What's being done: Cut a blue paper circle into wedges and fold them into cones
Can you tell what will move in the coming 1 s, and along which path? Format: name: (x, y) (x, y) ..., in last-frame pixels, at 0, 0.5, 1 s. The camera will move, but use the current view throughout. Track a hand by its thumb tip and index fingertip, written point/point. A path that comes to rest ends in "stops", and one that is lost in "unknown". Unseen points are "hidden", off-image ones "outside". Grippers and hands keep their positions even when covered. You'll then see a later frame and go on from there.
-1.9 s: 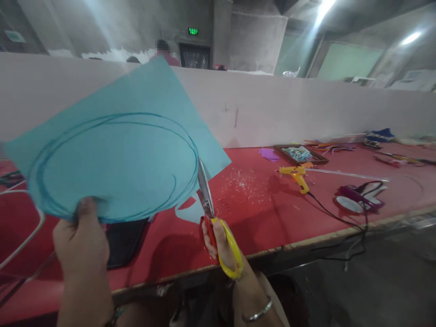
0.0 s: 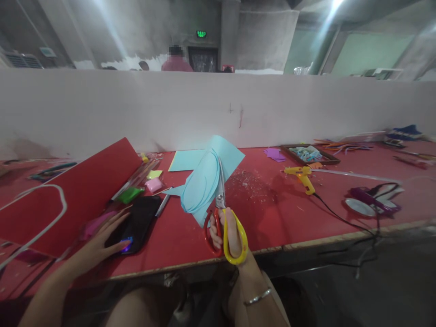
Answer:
left hand: (128, 236)/(128, 214) (125, 228)/(128, 212) unknown

